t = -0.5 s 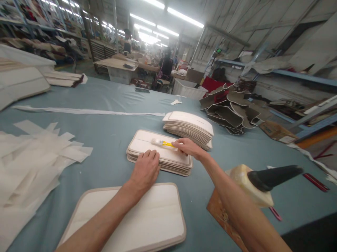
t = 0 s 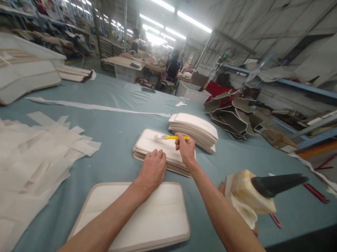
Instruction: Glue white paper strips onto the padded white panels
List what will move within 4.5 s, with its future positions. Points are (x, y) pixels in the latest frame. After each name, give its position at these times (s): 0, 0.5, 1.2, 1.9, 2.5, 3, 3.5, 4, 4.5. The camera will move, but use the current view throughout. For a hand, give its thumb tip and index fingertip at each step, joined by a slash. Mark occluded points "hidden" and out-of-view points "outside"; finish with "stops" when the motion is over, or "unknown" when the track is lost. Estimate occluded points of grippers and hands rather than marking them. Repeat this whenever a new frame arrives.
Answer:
yellow-handled glue brush: (170, 138) (162, 137) (206, 151) (216, 151) (224, 156) (203, 152) (188, 150) (189, 156) (189, 156)
padded white panel with beige border: (164, 148) (164, 148) (164, 148) (164, 148) (165, 145) (153, 141) (133, 128) (140, 152) (149, 197)
left hand: (164, 165)/(165, 159) (164, 165)/(165, 160) (166, 162)/(164, 155) (168, 158)/(165, 156) (165, 154)/(162, 157) (146, 144)/(143, 149) (121, 138)/(119, 140) (129, 165)/(129, 173) (147, 224)/(150, 235)
right hand: (176, 133)/(175, 136) (166, 132)/(165, 136) (213, 146)/(210, 148) (223, 147)/(218, 150) (242, 154)/(231, 157) (218, 148)/(211, 154) (199, 144)/(198, 152) (192, 174)/(180, 179) (191, 218)/(189, 214)

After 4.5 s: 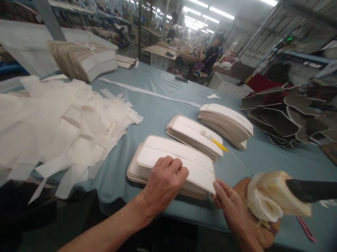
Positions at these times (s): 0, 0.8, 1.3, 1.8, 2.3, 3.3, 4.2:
padded white panel with beige border: (177, 162) (169, 168) (172, 171) (166, 168) stops
left hand: (180, 171)/(181, 176) (168, 182)/(169, 186) (172, 188)/(167, 191) (44, 191)/(50, 201) (31, 200)/(35, 206) unknown
right hand: (213, 180)/(208, 183) (206, 182)/(206, 178) unknown

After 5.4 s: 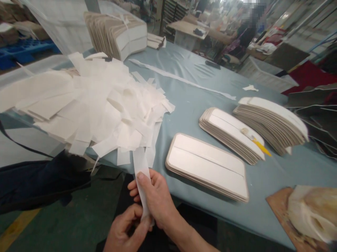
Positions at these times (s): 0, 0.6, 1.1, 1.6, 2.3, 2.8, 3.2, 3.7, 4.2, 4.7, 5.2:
white paper strip: (142, 178) (155, 189) (212, 175) (211, 163) (201, 158) stops
left hand: (148, 214)/(147, 228) (173, 238)/(183, 241) (205, 231)/(206, 238) (208, 218)/(210, 218) (183, 169)/(186, 169) (176, 164)/(179, 162) (172, 161)/(174, 156) (175, 160)/(175, 151) (174, 157)/(170, 141) (183, 168)/(183, 150) (182, 172)/(183, 151)
right hand: (139, 168)/(134, 182) (156, 179)/(158, 191) (213, 159)/(206, 174) (203, 144)/(205, 157) (190, 145)/(192, 155) (189, 146)/(190, 153) (188, 146)/(189, 153) (188, 146)/(189, 153) (188, 146)/(189, 153) (188, 146)/(188, 152) (193, 148)/(198, 157)

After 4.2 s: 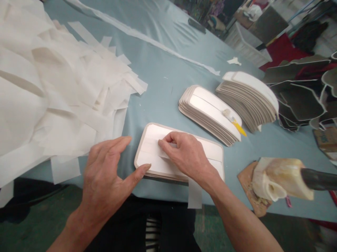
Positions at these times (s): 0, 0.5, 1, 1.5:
white paper strip: (176, 157) (177, 156) (177, 155) (186, 155)
left hand: (142, 160)/(132, 140) (155, 171)/(153, 148) (154, 174)/(154, 149) (151, 173)/(156, 147)
right hand: (161, 141)/(163, 149) (161, 140)/(162, 147) (167, 144)/(174, 153) (195, 152)/(209, 160)

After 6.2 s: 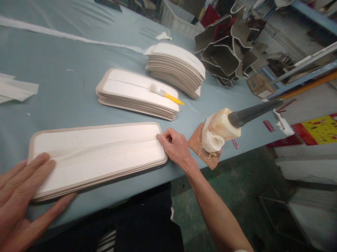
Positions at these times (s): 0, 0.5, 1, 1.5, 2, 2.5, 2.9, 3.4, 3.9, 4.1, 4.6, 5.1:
right hand: (158, 136)/(164, 142) (159, 134)/(165, 141) (158, 147)/(155, 138) (127, 182)/(132, 149) (112, 193)/(123, 150) (112, 184)/(121, 145) (114, 181)/(125, 144) (114, 180)/(124, 144) (115, 180)/(124, 144) (115, 181)/(124, 144) (116, 180)/(124, 144) (133, 172)/(144, 138)

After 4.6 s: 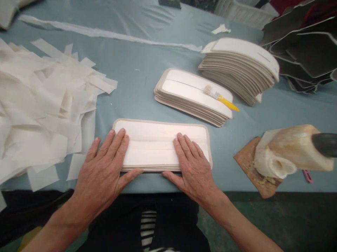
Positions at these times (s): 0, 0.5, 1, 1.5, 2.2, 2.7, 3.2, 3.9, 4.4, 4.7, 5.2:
yellow-handled glue brush: (222, 99) (222, 99) (222, 99) (222, 99) (222, 99) (222, 99) (222, 99) (222, 99) (220, 97) (223, 96) (234, 76)
left hand: (138, 169)/(129, 135) (134, 164)/(119, 129) (129, 168)/(97, 132) (153, 177)/(141, 132) (192, 174)/(196, 141) (206, 184)/(213, 143) (210, 181)/(221, 149) (170, 131)/(170, 110) (189, 111)/(191, 98) (196, 112)/(191, 102) (196, 115)/(191, 103)
right hand: (162, 171)/(173, 140) (177, 168)/(192, 139) (189, 165)/(207, 139) (187, 160)/(213, 138) (190, 159)/(217, 136) (211, 159)/(215, 137) (218, 155)/(214, 138) (239, 118)/(236, 112) (225, 105)/(222, 102) (231, 102)/(231, 103) (237, 59)/(229, 80)

